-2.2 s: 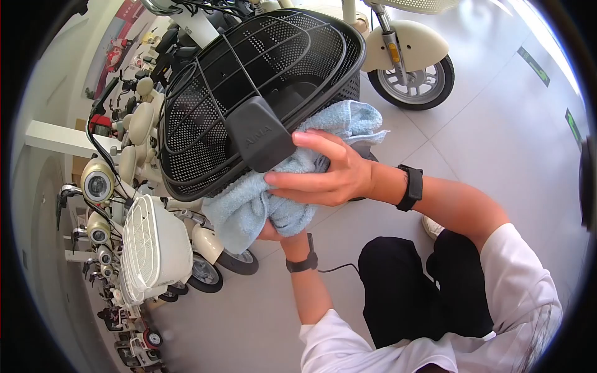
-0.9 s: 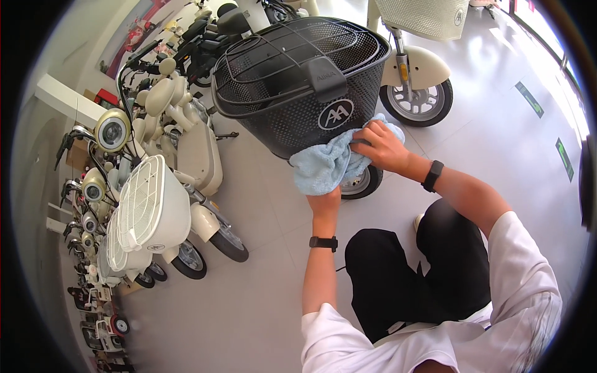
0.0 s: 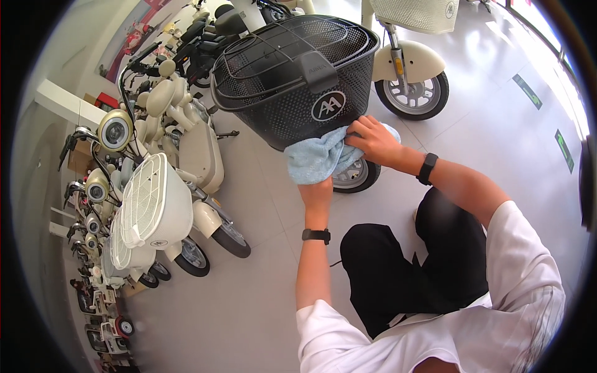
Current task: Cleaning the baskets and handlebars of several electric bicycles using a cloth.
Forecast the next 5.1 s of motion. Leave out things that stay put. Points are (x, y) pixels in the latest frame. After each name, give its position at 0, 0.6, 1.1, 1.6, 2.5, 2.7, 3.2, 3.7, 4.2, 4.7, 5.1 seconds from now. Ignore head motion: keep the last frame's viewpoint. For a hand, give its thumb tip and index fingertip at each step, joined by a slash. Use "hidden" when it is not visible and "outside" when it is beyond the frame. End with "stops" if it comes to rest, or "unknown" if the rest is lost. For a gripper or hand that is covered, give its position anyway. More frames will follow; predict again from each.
light blue cleaning cloth: (326, 155) (321, 151) (278, 69) (286, 81) (258, 90) (250, 96) (339, 44) (283, 79) (282, 88) (359, 97) (381, 139)
left hand: (325, 161)/(328, 150) (328, 165)/(327, 150) (286, 85)/(273, 65) (305, 110)/(293, 86) (250, 88)/(239, 70) (247, 106)/(233, 88) (358, 76)/(348, 51) (300, 98)/(277, 76) (280, 98)/(256, 82) (365, 122)/(354, 103) (396, 162)/(368, 131)
right hand: (359, 147)/(348, 137) (363, 151)/(352, 138) (315, 83)/(302, 49) (332, 99)/(313, 63) (280, 81)/(280, 59) (272, 105)/(265, 75) (378, 70)/(362, 40) (324, 100)/(307, 63) (312, 108)/(287, 68) (406, 117)/(397, 84) (425, 157)/(408, 128)

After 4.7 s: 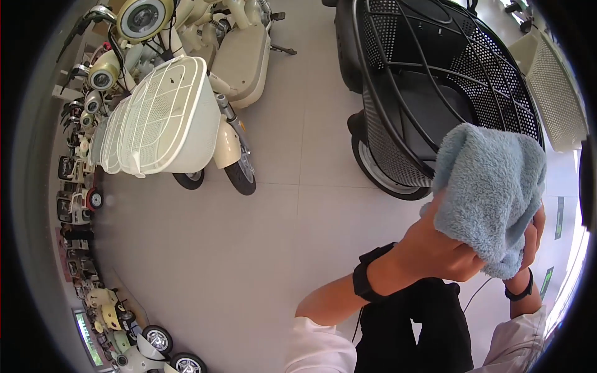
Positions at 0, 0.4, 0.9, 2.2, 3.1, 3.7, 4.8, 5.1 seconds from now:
light blue cleaning cloth: (490, 191) (474, 248) (186, 189) (159, 108) (148, 165) (153, 175) (172, 152) (157, 192)
left hand: (484, 246)/(493, 222) (471, 290)/(479, 254) (200, 228)/(165, 192) (158, 121)/(154, 99) (143, 179)/(139, 171) (147, 188)/(140, 179) (161, 175)/(157, 159) (146, 203)/(144, 195)
right hand: (497, 230)/(519, 208) (484, 284)/(495, 255) (218, 226)/(187, 188) (170, 97)/(160, 91) (152, 171)/(147, 163) (159, 190)/(153, 178) (187, 171)/(180, 145) (168, 214)/(157, 191)

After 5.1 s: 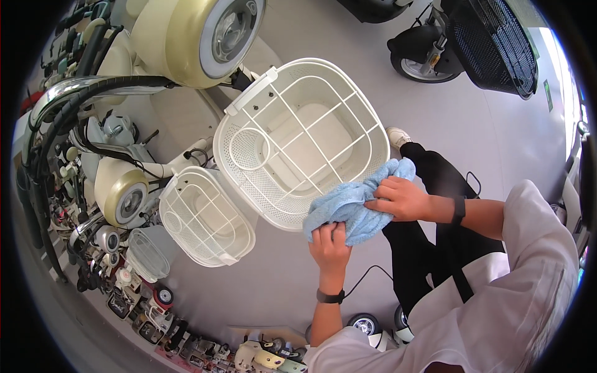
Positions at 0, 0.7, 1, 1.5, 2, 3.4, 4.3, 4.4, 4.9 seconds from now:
light blue cleaning cloth: (354, 205) (254, 169) (313, 218) (349, 179) (334, 132) (359, 107) (329, 126) (326, 126) (324, 132)
left hand: (348, 225)/(344, 221) (247, 182)/(231, 180) (307, 223)/(291, 225) (343, 187)/(339, 183) (317, 132)/(309, 125) (336, 110)/(332, 100) (316, 144)/(306, 139) (311, 141)/(299, 135) (323, 137)/(312, 126)
right hand: (383, 207)/(368, 201) (280, 171)/(264, 166) (343, 220)/(324, 216) (369, 176)/(360, 168) (332, 131)/(328, 119) (330, 104)/(331, 93) (325, 147)/(319, 137) (317, 144)/(312, 128) (325, 138)/(324, 114)

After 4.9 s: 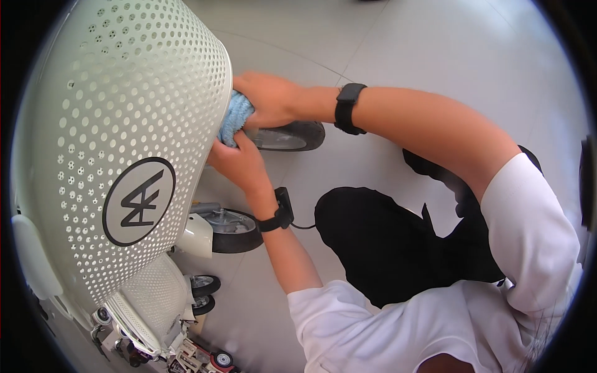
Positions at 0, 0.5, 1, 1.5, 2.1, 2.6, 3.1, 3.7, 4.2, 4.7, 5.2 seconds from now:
light blue cleaning cloth: (236, 116) (238, 105) (236, 123) (273, 77) (234, 129) (233, 130) (232, 131) (231, 133) (230, 135) (237, 132) (230, 209)
left hand: (235, 123)/(208, 115) (217, 115)/(203, 108) (233, 129)/(208, 123) (207, 110)/(190, 103) (229, 137)/(202, 128) (189, 96)/(177, 91) (234, 143)/(205, 133) (206, 110)/(192, 109) (241, 147)/(206, 140) (233, 121)/(213, 121) (238, 219)/(231, 215)
right hand: (243, 123)/(224, 87) (223, 119)/(220, 86) (247, 140)/(231, 94) (208, 120)/(214, 85) (238, 135)/(214, 97) (202, 123)/(214, 87) (252, 143)/(210, 103) (210, 123)/(208, 98) (218, 128)/(211, 100) (228, 110)/(234, 91) (238, 206)/(230, 184)

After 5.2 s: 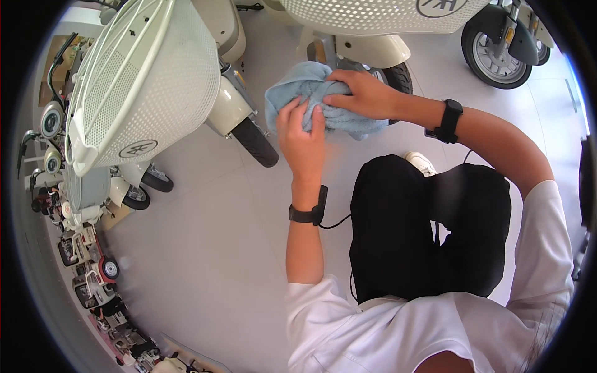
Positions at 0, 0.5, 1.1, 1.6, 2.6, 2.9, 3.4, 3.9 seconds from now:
light blue cleaning cloth: (317, 98) (257, 86) (265, 121) (265, 118) (264, 113) (238, 134) (259, 122) (236, 140)
left hand: (323, 108)/(311, 103) (229, 103)/(222, 98) (235, 111)/(227, 106) (227, 111)/(219, 105) (226, 105)/(218, 97) (238, 123)/(230, 117) (215, 113)/(205, 103) (222, 140)/(215, 132)
right hand: (329, 100)/(331, 82) (234, 110)/(223, 85) (233, 112)/(225, 99) (236, 106)/(228, 96) (229, 98)/(230, 94) (258, 127)/(237, 104) (222, 115)/(218, 104) (243, 140)/(221, 119)

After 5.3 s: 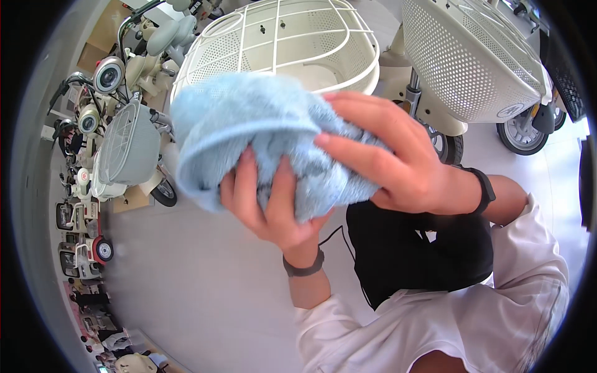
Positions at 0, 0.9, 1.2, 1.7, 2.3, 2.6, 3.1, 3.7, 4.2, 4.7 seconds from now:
light blue cleaning cloth: (271, 145) (321, 68) (327, 68) (200, 119) (313, 92) (346, 57) (339, 28) (279, 122) (230, 124) (279, 128)
left hand: (338, 169)/(286, 153) (373, 105)/(357, 76) (370, 105)/(356, 79) (187, 156)/(173, 140) (355, 146)/(338, 97) (396, 104)/(391, 51) (385, 68)/(380, 41) (289, 159)/(278, 139) (195, 146)/(184, 132) (307, 161)/(278, 132)
right hand: (352, 157)/(323, 134) (377, 114)/(371, 74) (376, 119)/(372, 72) (216, 147)/(195, 124) (373, 127)/(362, 97) (368, 81)/(366, 45) (352, 56)/(346, 45) (339, 158)/(301, 110) (212, 153)/(194, 127) (345, 150)/(319, 125)

